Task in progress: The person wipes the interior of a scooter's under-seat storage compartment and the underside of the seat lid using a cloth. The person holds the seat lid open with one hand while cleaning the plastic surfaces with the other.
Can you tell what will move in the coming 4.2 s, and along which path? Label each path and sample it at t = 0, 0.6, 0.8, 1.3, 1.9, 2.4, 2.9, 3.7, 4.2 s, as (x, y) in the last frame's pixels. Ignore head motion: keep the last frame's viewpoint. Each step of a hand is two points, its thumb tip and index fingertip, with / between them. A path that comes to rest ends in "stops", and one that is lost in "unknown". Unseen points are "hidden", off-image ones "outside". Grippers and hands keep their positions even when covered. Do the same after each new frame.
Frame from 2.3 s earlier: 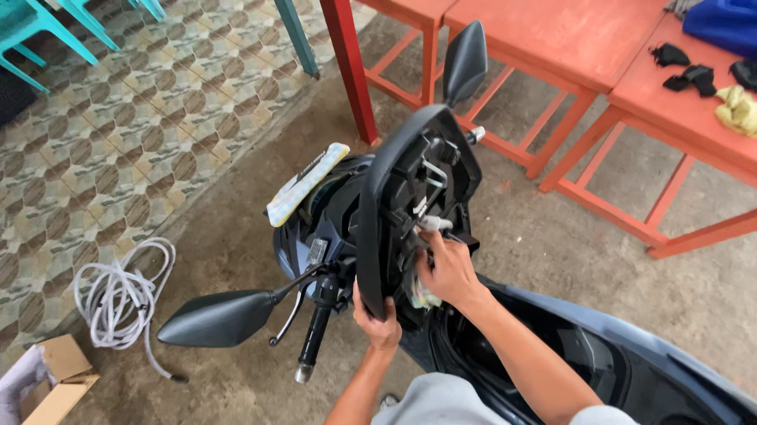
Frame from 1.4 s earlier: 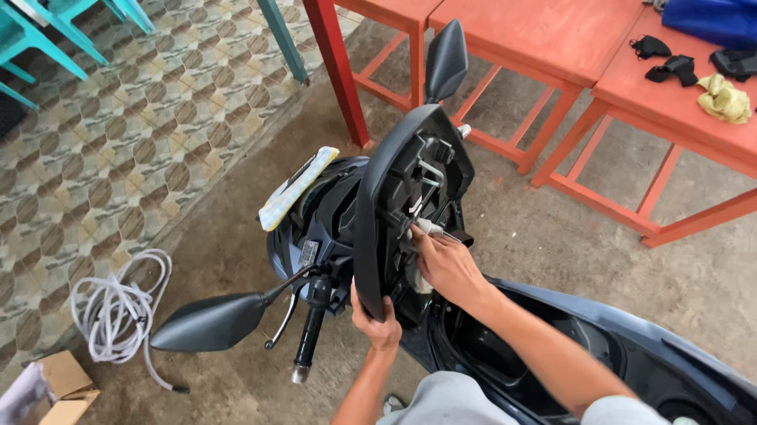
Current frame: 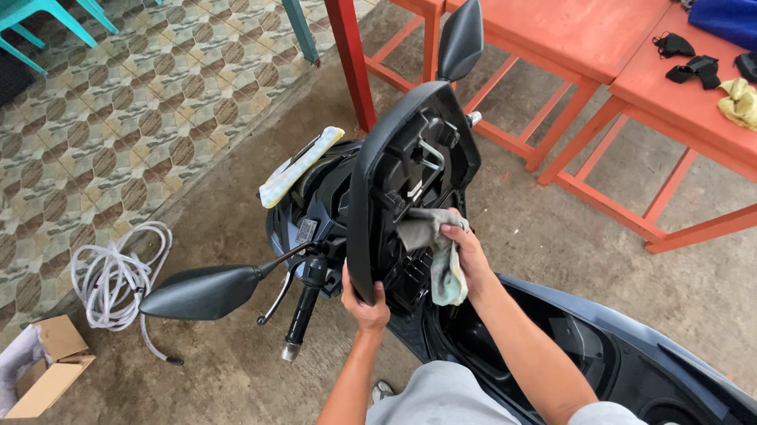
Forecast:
grey cleaning cloth: (440, 246) (418, 236) (413, 237) (414, 238) (416, 246) (413, 235) (437, 228) (422, 228) (419, 243)
right hand: (444, 226)/(442, 212) (417, 236)/(417, 208) (410, 243)/(407, 221) (414, 240)/(399, 215) (417, 247)/(403, 216) (415, 243)/(406, 222) (447, 218)/(455, 207) (419, 224)/(414, 201) (425, 230)/(414, 201)

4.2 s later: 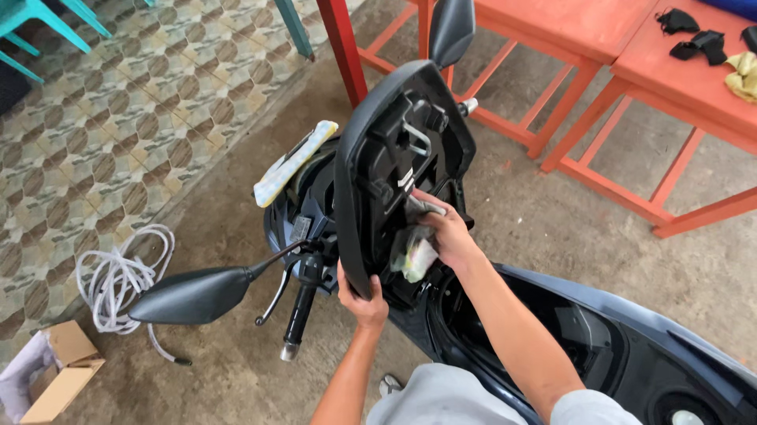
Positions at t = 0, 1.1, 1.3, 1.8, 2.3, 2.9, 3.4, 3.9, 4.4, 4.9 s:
grey cleaning cloth: (416, 236) (441, 207) (428, 201) (434, 205) (423, 196) (435, 210) (427, 211) (436, 209) (447, 178) (452, 161)
right hand: (422, 223)/(410, 194) (455, 208)/(448, 181) (430, 207)/(425, 176) (437, 197)/(424, 181) (431, 203)/(420, 179) (451, 205)/(444, 181) (435, 204)/(424, 175) (451, 208)/(451, 174) (456, 193)/(454, 166) (441, 182)/(456, 151)

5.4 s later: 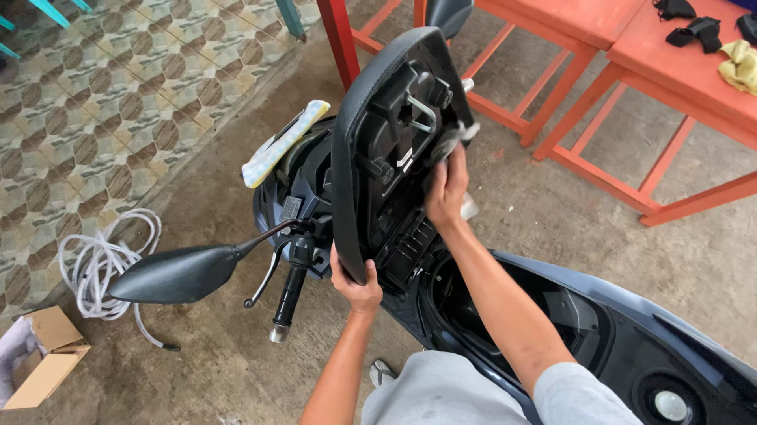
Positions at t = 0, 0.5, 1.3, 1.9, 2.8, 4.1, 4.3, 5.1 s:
grey cleaning cloth: (447, 151) (448, 166) (438, 196) (405, 228) (395, 217) (392, 186) (397, 173) (390, 203)
right hand: (442, 161)/(448, 135) (451, 158)/(448, 165) (420, 207)/(424, 181) (397, 239)/(392, 232) (370, 231)/(367, 222) (385, 201)/(390, 180) (388, 185)/(389, 160) (392, 199)/(387, 183)

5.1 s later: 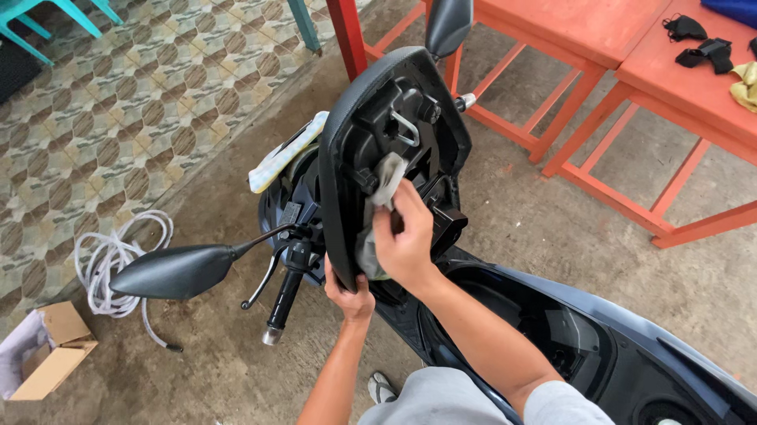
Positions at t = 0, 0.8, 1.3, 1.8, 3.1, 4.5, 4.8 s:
grey cleaning cloth: (381, 210) (435, 181) (408, 175) (406, 156) (360, 170) (382, 225) (377, 226)
black scooter seat lid: (386, 165) (392, 179) (391, 188) (388, 182) (388, 181) (389, 175) (389, 175)
right hand: (383, 206)/(378, 191) (446, 175)/(459, 164) (409, 184)/(409, 171) (407, 167)/(403, 158) (359, 184)/(357, 178) (380, 228)/(377, 217) (377, 225)/(374, 218)

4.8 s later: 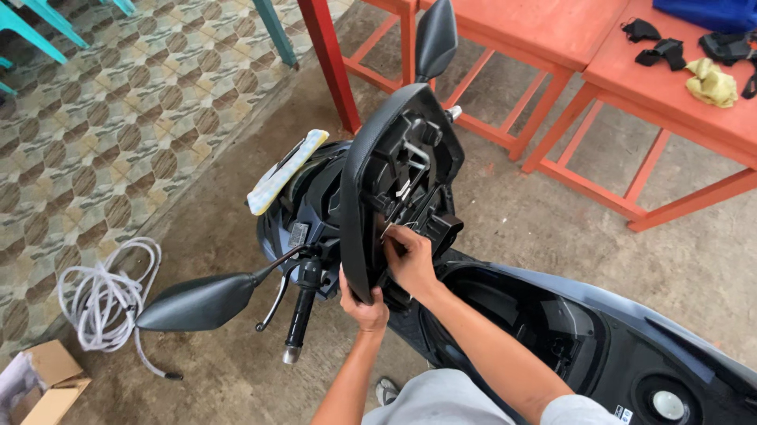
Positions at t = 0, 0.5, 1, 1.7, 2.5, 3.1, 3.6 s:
grey cleaning cloth: (388, 240) (411, 299) (416, 251) (424, 234) (443, 198) (441, 204) (441, 216)
left hand: (378, 282)/(342, 261) (379, 285)/(343, 263) (381, 284)/(343, 264) (378, 287)/(342, 266) (380, 286)/(343, 265) (380, 286)/(344, 266) (374, 291)/(352, 275)
right hand: (388, 239)/(384, 232) (399, 252)/(394, 250) (419, 213)/(419, 209) (429, 204)/(433, 198) (452, 178)/(466, 169) (448, 171)/(450, 164) (444, 187)/(448, 179)

